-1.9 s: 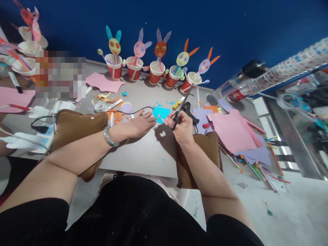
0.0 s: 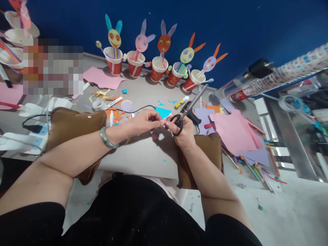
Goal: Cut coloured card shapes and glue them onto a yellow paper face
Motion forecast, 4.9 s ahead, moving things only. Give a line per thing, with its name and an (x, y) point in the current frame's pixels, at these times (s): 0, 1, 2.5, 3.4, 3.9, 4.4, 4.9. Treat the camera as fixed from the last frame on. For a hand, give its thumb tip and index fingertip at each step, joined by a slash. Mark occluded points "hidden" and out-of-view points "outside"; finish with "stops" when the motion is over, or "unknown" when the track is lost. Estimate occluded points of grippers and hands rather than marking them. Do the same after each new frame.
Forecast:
black-handled scissors: (186, 113) (165, 119) stops
pink card piece: (164, 122) (161, 106) (160, 105) (161, 102) (162, 103) (161, 105) (160, 106)
left hand: (166, 123)/(160, 126) (165, 110)/(156, 117) (165, 108)/(156, 116) (166, 108)/(157, 114) (164, 108)/(158, 112) (163, 108)/(157, 112) (163, 107)/(156, 110)
right hand: (164, 122)/(172, 125) (158, 134)/(158, 129) (158, 133)/(159, 130) (161, 133)/(162, 133) stops

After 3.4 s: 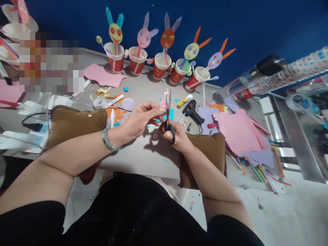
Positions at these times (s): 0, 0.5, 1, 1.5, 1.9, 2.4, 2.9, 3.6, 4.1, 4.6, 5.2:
pink card piece: (165, 101) (165, 102) (164, 104) (163, 105) (162, 106) (163, 107) (162, 106) (162, 108) stops

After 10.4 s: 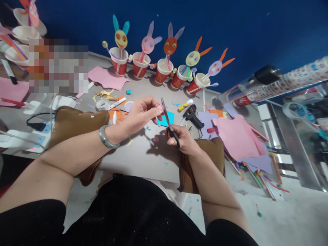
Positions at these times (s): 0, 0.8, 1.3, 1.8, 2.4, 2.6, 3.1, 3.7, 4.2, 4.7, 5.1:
black-handled scissors: (169, 124) (170, 123) (187, 110) (185, 120) (186, 118) (184, 118) (183, 118) (181, 115) (181, 115) (182, 123) (179, 149)
pink card piece: (160, 109) (158, 104) (146, 68) hidden hidden hidden hidden hidden hidden hidden hidden
left hand: (165, 109)/(158, 111) (161, 103)/(155, 107) (151, 73)/(146, 80) (133, 151)/(130, 153) (133, 152)/(132, 153) (133, 150)/(132, 151) (136, 147)/(134, 149) (141, 139)/(139, 137) (156, 167)/(152, 142) unknown
right hand: (166, 141)/(173, 138) (170, 144)/(173, 140) (179, 117)/(177, 126) (181, 115)/(181, 125) (185, 111)/(178, 123) (184, 113)/(176, 124) (178, 113)/(175, 125) (173, 115)/(173, 125) (174, 115)/(175, 126) (172, 127)/(181, 134) (183, 154)/(192, 156)

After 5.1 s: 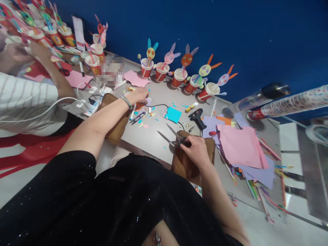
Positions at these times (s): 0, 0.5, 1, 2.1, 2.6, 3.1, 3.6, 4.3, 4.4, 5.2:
black-handled scissors: (178, 138) (179, 143) (179, 141) (176, 142) (176, 142) (175, 141) (176, 140) (191, 137) (195, 138) (182, 124)
yellow paper face: hidden hidden (148, 101) (148, 101) (148, 101) (148, 100) (153, 112) (161, 130) (161, 133) (159, 129)
left hand: (145, 104)/(146, 100) (145, 103)/(149, 97) (143, 94)/(145, 93) (143, 102)/(147, 99) (144, 102)/(148, 100) (143, 100)/(144, 100) (144, 92)/(144, 91) (159, 128)/(163, 123) (160, 130)/(163, 126) (163, 146)/(162, 133)
right hand: (181, 142)/(187, 145) (182, 148)/(187, 151) (181, 145)/(185, 146) (180, 145)/(183, 146) (179, 145)/(183, 147) (179, 145)/(183, 147) (179, 145)/(182, 146) (194, 143)/(198, 143) (196, 143)/(200, 143) (185, 130)/(188, 128)

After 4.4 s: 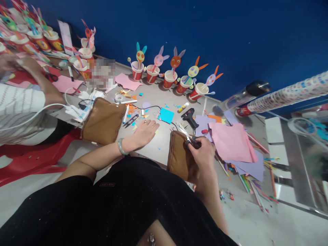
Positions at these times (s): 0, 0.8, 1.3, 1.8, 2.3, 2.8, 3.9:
black-handled scissors: (188, 137) (175, 124) stops
yellow glue pen: (183, 107) (183, 107) (183, 107) (183, 108) (182, 109) (160, 126) (156, 124)
left hand: (154, 132)/(156, 127) (157, 147)/(156, 135) (157, 146)/(156, 134) (155, 146)/(154, 134) stops
right hand: (189, 142)/(193, 141) (178, 130)/(181, 127) (177, 130)/(184, 128) (177, 111)/(184, 106) (177, 109)/(181, 109) (157, 128)/(157, 126) (152, 126)/(155, 126)

